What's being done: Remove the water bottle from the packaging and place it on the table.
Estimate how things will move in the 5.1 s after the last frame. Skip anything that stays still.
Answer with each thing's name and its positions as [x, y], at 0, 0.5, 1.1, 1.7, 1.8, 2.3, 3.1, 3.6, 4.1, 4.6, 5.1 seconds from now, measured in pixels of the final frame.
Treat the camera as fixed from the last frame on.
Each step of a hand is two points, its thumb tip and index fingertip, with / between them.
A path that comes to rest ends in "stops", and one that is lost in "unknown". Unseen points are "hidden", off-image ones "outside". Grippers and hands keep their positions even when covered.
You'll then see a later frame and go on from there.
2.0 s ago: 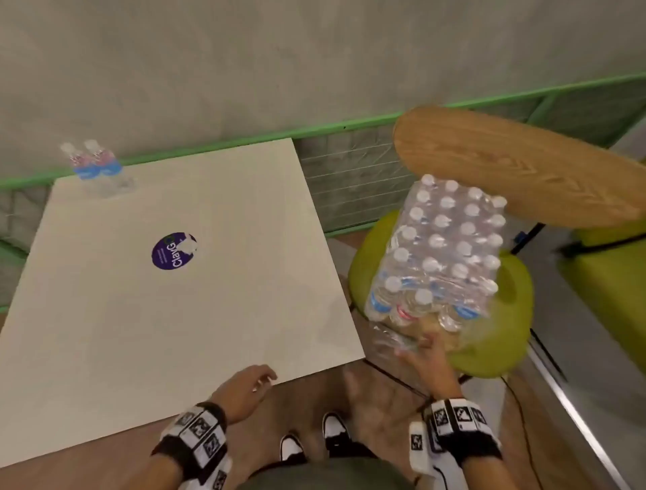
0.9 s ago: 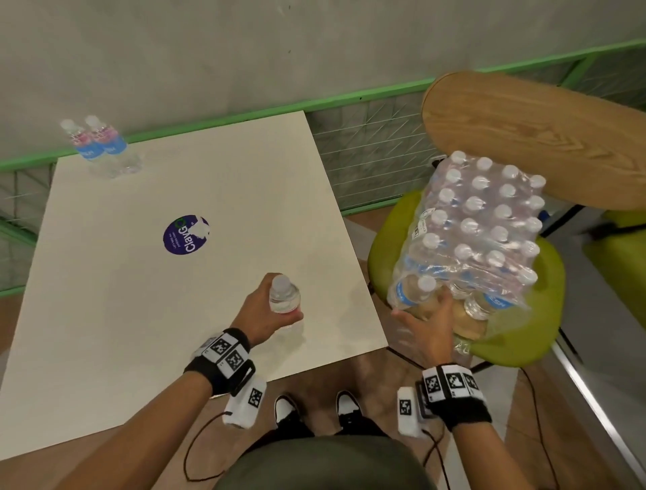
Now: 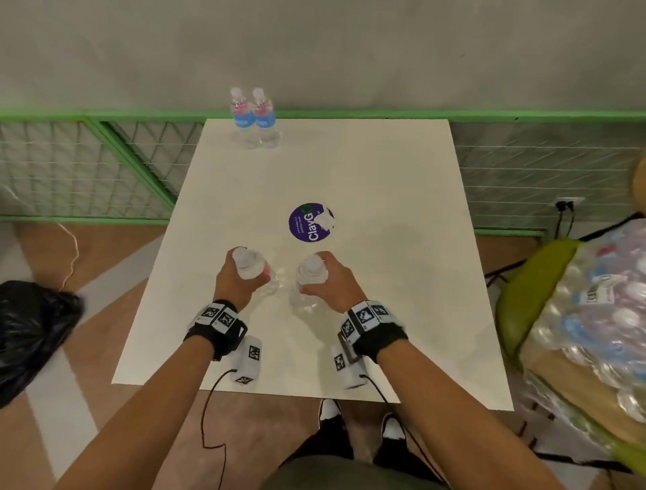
clear water bottle: [311, 277] [290, 256] stops
clear water bottle: outside outside outside outside outside [579, 395] [437, 316] [271, 302] [248, 291] [252, 294] [252, 294]
clear water bottle: hidden hidden hidden hidden hidden outside [568, 408] [332, 302] [288, 289] [283, 290] [283, 290]
left hand: [270, 271]/[267, 274] [274, 270]/[258, 248] [398, 363]/[394, 361] [597, 391]/[597, 360] [601, 393]/[600, 360] [604, 396]/[591, 384] [455, 321]/[450, 306] [288, 293]/[270, 285] [267, 294]/[247, 278] [261, 322]/[237, 321] [469, 353]/[469, 353]
right hand: [299, 289]/[311, 261] [275, 271]/[290, 244] [448, 369]/[447, 361] outside outside [604, 402]/[613, 398] [549, 419]/[561, 394] [327, 322]/[334, 290] [280, 310]/[296, 283] [305, 333]/[314, 299] [590, 373]/[611, 380]

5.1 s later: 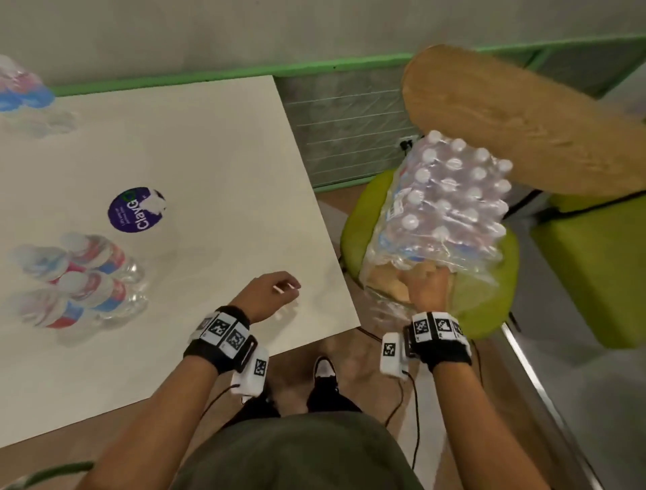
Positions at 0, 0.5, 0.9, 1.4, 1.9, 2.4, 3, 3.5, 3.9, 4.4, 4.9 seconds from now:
clear water bottle: [432, 255] [391, 301] [343, 279] [296, 277] [200, 300] [156, 280] [151, 261] [147, 272] stops
clear water bottle: [400, 238] [400, 238] [400, 238] [408, 268] [249, 303] [162, 245] [155, 234] [159, 242] stops
clear water bottle: hidden hidden hidden hidden hidden hidden hidden hidden hidden [482, 246] [415, 284]
left hand: [298, 290]/[300, 290] [384, 313]/[375, 271] [366, 299]/[357, 272] [320, 288]/[302, 259] [218, 307]/[198, 282] [166, 283]/[138, 273] [154, 268]/[113, 243] [151, 262]/[112, 240] [354, 268]/[355, 266] [415, 273]/[413, 249] [462, 274]/[433, 263]
right hand: [396, 273]/[414, 273] [389, 296]/[398, 278] [367, 282]/[371, 279] [399, 266]/[407, 262] [246, 323]/[249, 284] [155, 265]/[160, 240] [146, 248]/[154, 232] [170, 264]/[179, 234] [384, 289]/[385, 282] [450, 299]/[445, 295] [426, 279]/[425, 290]

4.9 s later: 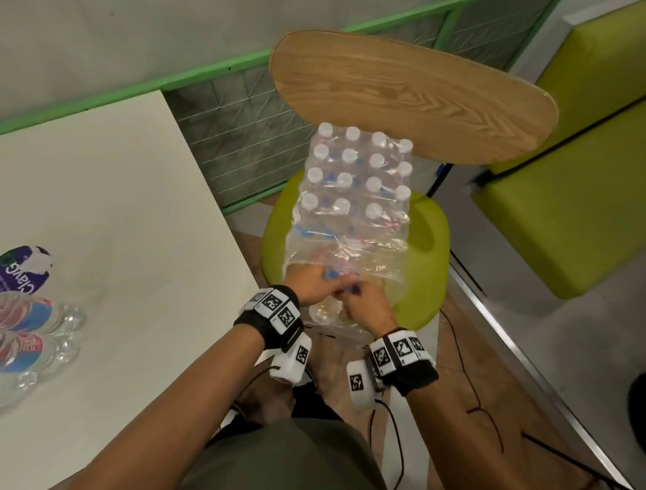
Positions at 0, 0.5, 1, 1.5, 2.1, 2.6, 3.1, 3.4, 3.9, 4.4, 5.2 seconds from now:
clear water bottle: [331, 293] [280, 308] [239, 313] [15, 419] outside stops
clear water bottle: [371, 227] [370, 231] [310, 336] [96, 371] [12, 393] [1, 404] outside stops
clear water bottle: hidden hidden hidden hidden hidden hidden hidden [344, 225] [303, 308] [262, 295] [172, 317]
clear water bottle: hidden hidden hidden hidden hidden hidden hidden [309, 219] [309, 219] [315, 218] [232, 348]
left hand: [360, 280]/[343, 267] [303, 303]/[298, 275] [255, 305]/[245, 297] [43, 414]/[2, 409] outside outside [147, 377]/[140, 382] [280, 310]/[284, 305] [327, 308]/[310, 267] [284, 298]/[267, 267] [189, 328]/[164, 302]
right hand: [335, 288]/[341, 297] [362, 290]/[362, 291] [299, 343]/[308, 324] [87, 406]/[94, 360] outside/[5, 382] outside [284, 305]/[286, 297] [341, 280]/[346, 290] [296, 288]/[306, 283] [328, 284]/[329, 269] [219, 370]/[228, 328]

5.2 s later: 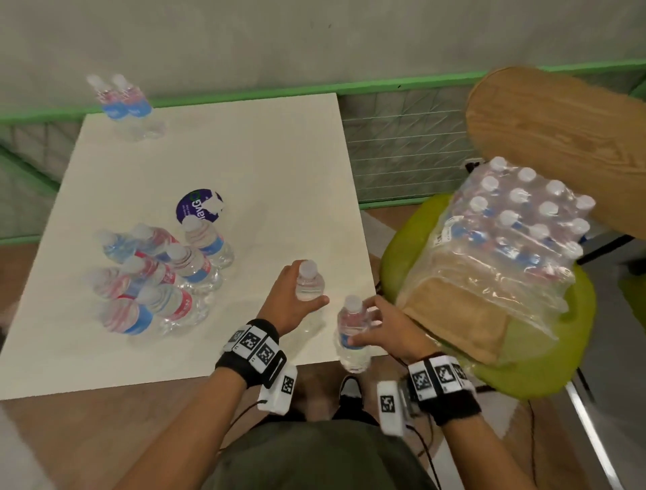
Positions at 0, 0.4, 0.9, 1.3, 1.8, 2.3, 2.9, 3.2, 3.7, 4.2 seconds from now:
clear water bottle: [309, 286] [233, 287] [216, 287] [215, 287] [215, 293] stops
clear water bottle: [353, 333] [261, 264] [221, 253] stops
clear water bottle: hidden hidden hidden hidden [558, 264] [562, 265] [478, 291] [446, 297] [436, 292] [323, 294]
clear water bottle: hidden hidden hidden hidden hidden [538, 245] [538, 245] [538, 245] [505, 279] [372, 312]
left hand: [328, 300]/[314, 271] [246, 300]/[226, 267] [223, 300]/[212, 273] [226, 303]/[212, 269] [398, 316]/[403, 314] [445, 301]/[453, 287] [483, 310]/[464, 289] [456, 313]/[442, 285] [443, 317]/[433, 284] [333, 318]/[331, 284]
right hand: [346, 348]/[357, 314] [253, 278]/[261, 248] [217, 272]/[225, 244] [229, 272]/[238, 237] [445, 308]/[447, 303] [480, 312]/[494, 304] [455, 311]/[459, 301] [478, 329]/[477, 321] [471, 319]/[475, 307] [364, 335]/[370, 306]

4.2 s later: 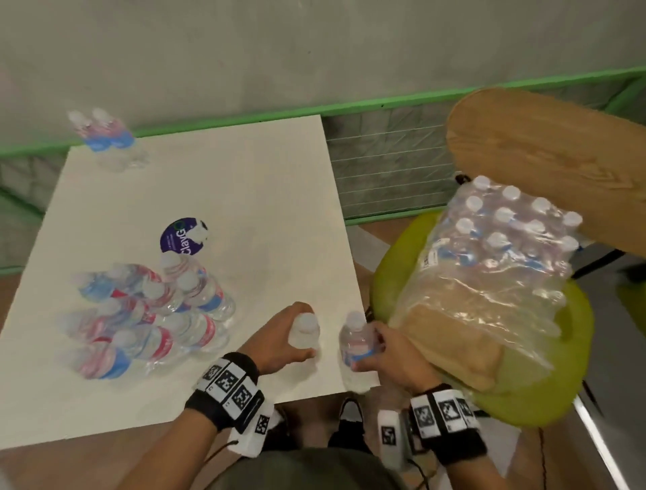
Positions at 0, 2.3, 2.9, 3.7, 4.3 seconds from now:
clear water bottle: [304, 332] [228, 313] stops
clear water bottle: [356, 349] [226, 268] stops
clear water bottle: hidden [471, 299] [398, 334] [359, 330] [247, 354]
clear water bottle: hidden [459, 241] [459, 241] [432, 354] [268, 299]
left hand: [318, 354]/[314, 317] [443, 325]/[434, 302] [422, 342]/[413, 315] [377, 344]/[366, 315] [270, 367]/[255, 329]
right hand: [350, 372]/[356, 338] [467, 335]/[466, 329] [473, 329]/[476, 316] [428, 343]/[446, 336] [265, 315]/[272, 281]

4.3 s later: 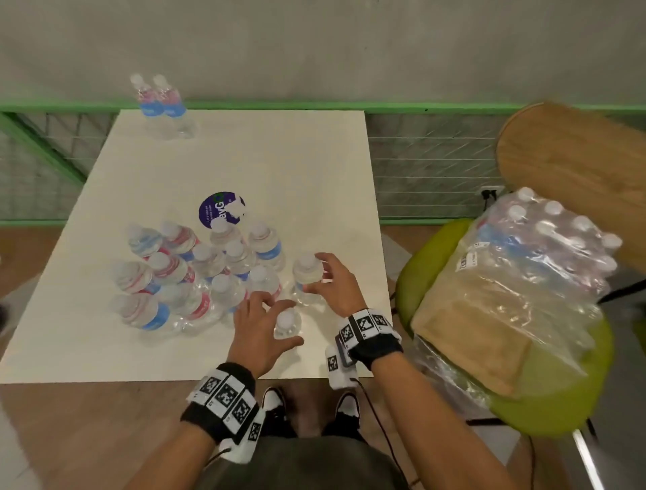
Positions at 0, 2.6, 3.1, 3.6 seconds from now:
clear water bottle: [288, 323] [295, 309] stops
clear water bottle: [308, 276] [338, 254] stops
clear water bottle: [589, 276] [466, 313] [464, 314] [454, 320]
clear water bottle: [563, 258] [563, 258] [526, 291] [493, 321]
left hand: [304, 340]/[293, 303] [496, 325]/[485, 322] [492, 330]/[484, 299] [475, 343]/[465, 305]
right hand: [303, 291]/[312, 260] [473, 330]/[468, 325] unknown

